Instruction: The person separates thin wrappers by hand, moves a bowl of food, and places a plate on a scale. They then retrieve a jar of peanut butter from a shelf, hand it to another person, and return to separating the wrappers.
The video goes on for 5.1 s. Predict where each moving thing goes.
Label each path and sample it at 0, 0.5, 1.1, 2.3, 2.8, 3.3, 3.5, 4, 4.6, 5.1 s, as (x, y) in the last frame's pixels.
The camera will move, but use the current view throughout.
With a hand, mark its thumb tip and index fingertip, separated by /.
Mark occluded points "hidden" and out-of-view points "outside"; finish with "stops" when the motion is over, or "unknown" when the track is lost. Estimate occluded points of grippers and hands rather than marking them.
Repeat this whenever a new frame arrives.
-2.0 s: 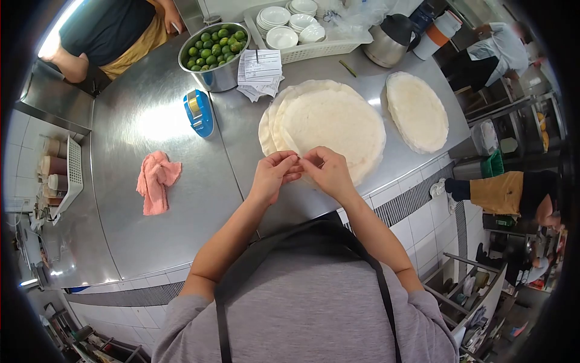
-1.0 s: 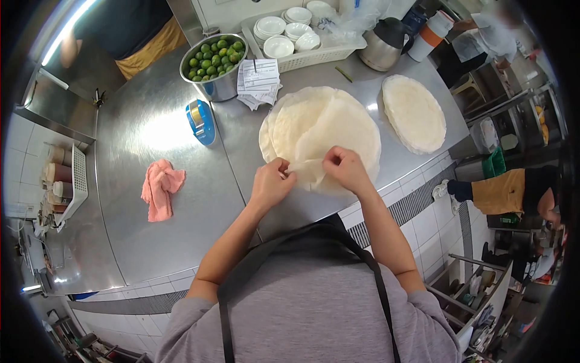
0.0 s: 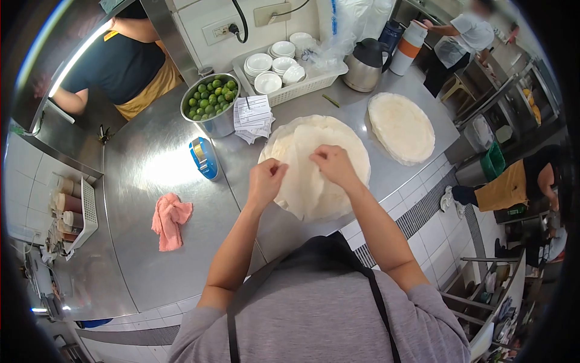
thin translucent round wrapper: (317, 177) (316, 177) (318, 185) (318, 186) (318, 188) (320, 190) (322, 190) (327, 177) (324, 188) (386, 205)
left hand: (285, 166)/(281, 169) (303, 149)/(301, 149) (293, 144)/(287, 133) (278, 178)/(277, 180) (295, 163)/(293, 161) (301, 164)/(294, 164) (308, 161)/(300, 161) (280, 146)/(277, 147) (317, 151)/(318, 132) (390, 190)/(385, 183)
right hand: (311, 159)/(313, 159) (310, 160)/(316, 160) (328, 158)/(327, 161) (298, 167)/(303, 164) (301, 167)/(308, 157) (321, 170)/(329, 169) (318, 157)/(331, 162) (358, 158)/(360, 161) (379, 213)/(382, 209) (395, 212)/(405, 197)

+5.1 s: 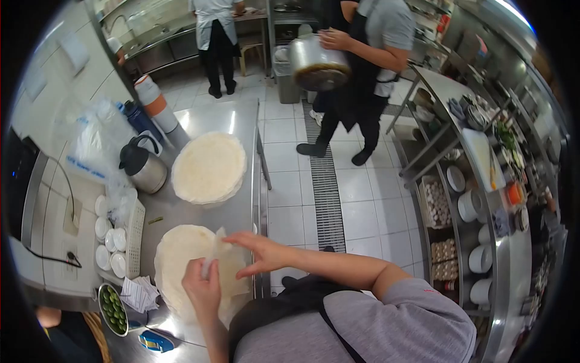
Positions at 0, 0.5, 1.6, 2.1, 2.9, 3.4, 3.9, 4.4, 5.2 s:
thin translucent round wrapper: (227, 272) (340, 248) (424, 222) (294, 224) (233, 220) (238, 201) (208, 156) (208, 170) (206, 168)
pale round wrapper layers: hidden hidden (452, 238) (214, 295) (191, 280) (189, 276) (161, 228) (161, 228) (179, 283)
left hand: (214, 262)/(207, 263) (338, 229)/(328, 232) (420, 226)/(412, 225) (167, 302)/(176, 302) (181, 235)/(183, 238) (158, 280)/(154, 283) (163, 155)/(160, 158) (201, 193)/(200, 190) (163, 291)/(154, 296)
right hand: (236, 269)/(232, 246) (369, 232)/(367, 227) (453, 210)/(450, 213) (317, 197)/(318, 202) (220, 194)/(223, 194) (221, 166)/(224, 168) (201, 111)/(197, 108) (233, 150)/(228, 149) (183, 254)/(180, 245)

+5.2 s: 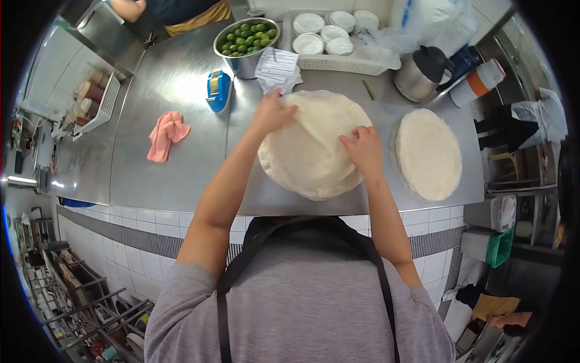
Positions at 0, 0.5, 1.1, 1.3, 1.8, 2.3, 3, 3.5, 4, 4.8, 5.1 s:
pale round wrapper layers: (317, 141) (271, 141) (292, 130) (298, 135) (314, 141) (317, 136) (316, 143) stops
left hand: (291, 105)/(282, 92) (271, 110)/(256, 110) (263, 138)/(273, 139) (279, 164)/(287, 169) (286, 180)/(281, 194) (337, 168)/(336, 171) (331, 165)/(332, 168) (349, 327)/(349, 324) outside outside outside
right hand: (347, 138)/(356, 133) (343, 168)/(344, 164) (280, 153)/(282, 150) (325, 150)/(329, 148) (338, 187)/(340, 188) (336, 177)/(336, 176) (339, 214)/(338, 210) outside outside outside outside

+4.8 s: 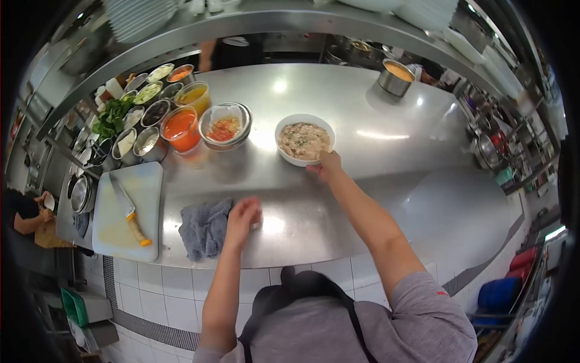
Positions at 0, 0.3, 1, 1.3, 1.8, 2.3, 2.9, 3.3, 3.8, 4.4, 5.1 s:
white bowl of meat in sauce: (304, 140) (340, 175) (463, 301) (470, 326) (482, 359) outside outside stops
left hand: (256, 206)/(256, 201) (313, 169)/(320, 174) (466, 292)/(464, 293) (480, 317)/(476, 318) (502, 343)/(494, 350) (488, 359)/(489, 357) unknown
right hand: (321, 153)/(321, 149) (368, 188)/(364, 178) (473, 325)/(476, 318) (474, 348)/(476, 343) outside unknown

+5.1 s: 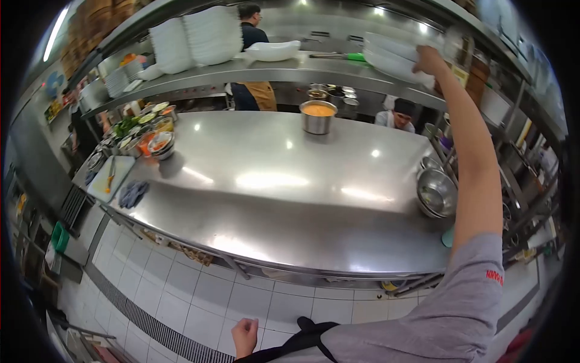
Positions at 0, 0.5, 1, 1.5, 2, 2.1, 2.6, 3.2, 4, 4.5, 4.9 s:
deep white plate: (397, 47) (403, 25) outside hidden hidden hidden hidden hidden hidden hidden hidden
left hand: (257, 321)/(255, 326) (283, 309)/(280, 312) (173, 358)/(169, 331) unknown
right hand: (417, 69)/(418, 51) (425, 51)/(430, 41) (287, 312)/(275, 305) unknown

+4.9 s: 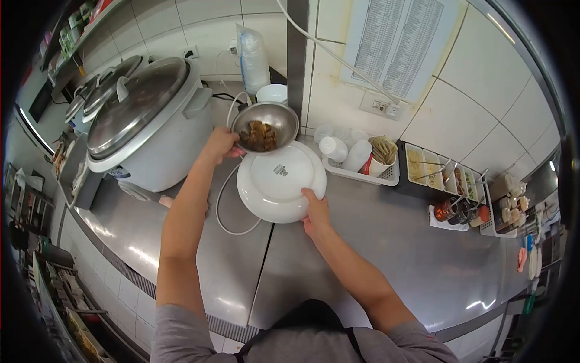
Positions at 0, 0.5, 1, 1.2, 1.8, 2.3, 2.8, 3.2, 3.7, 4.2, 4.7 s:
small steel bowl with brown food pieces: (265, 128) (280, 138) (280, 138) (280, 138) (280, 138) hidden hidden hidden hidden hidden hidden
left hand: (238, 136)/(240, 137) (257, 144)/(256, 149) (264, 192)/(265, 186) (366, 304)/(367, 290) outside outside (495, 326)/(501, 321) (496, 308)/(506, 299) (496, 306)/(505, 296) (497, 308)/(506, 298) (495, 357)/(492, 354)
right hand: (303, 189)/(312, 189) (310, 156)/(309, 159) (416, 296)/(406, 300) (420, 315)/(415, 312) outside outside outside (474, 314)/(477, 308) (470, 302)/(470, 299) (468, 329)/(471, 325) outside

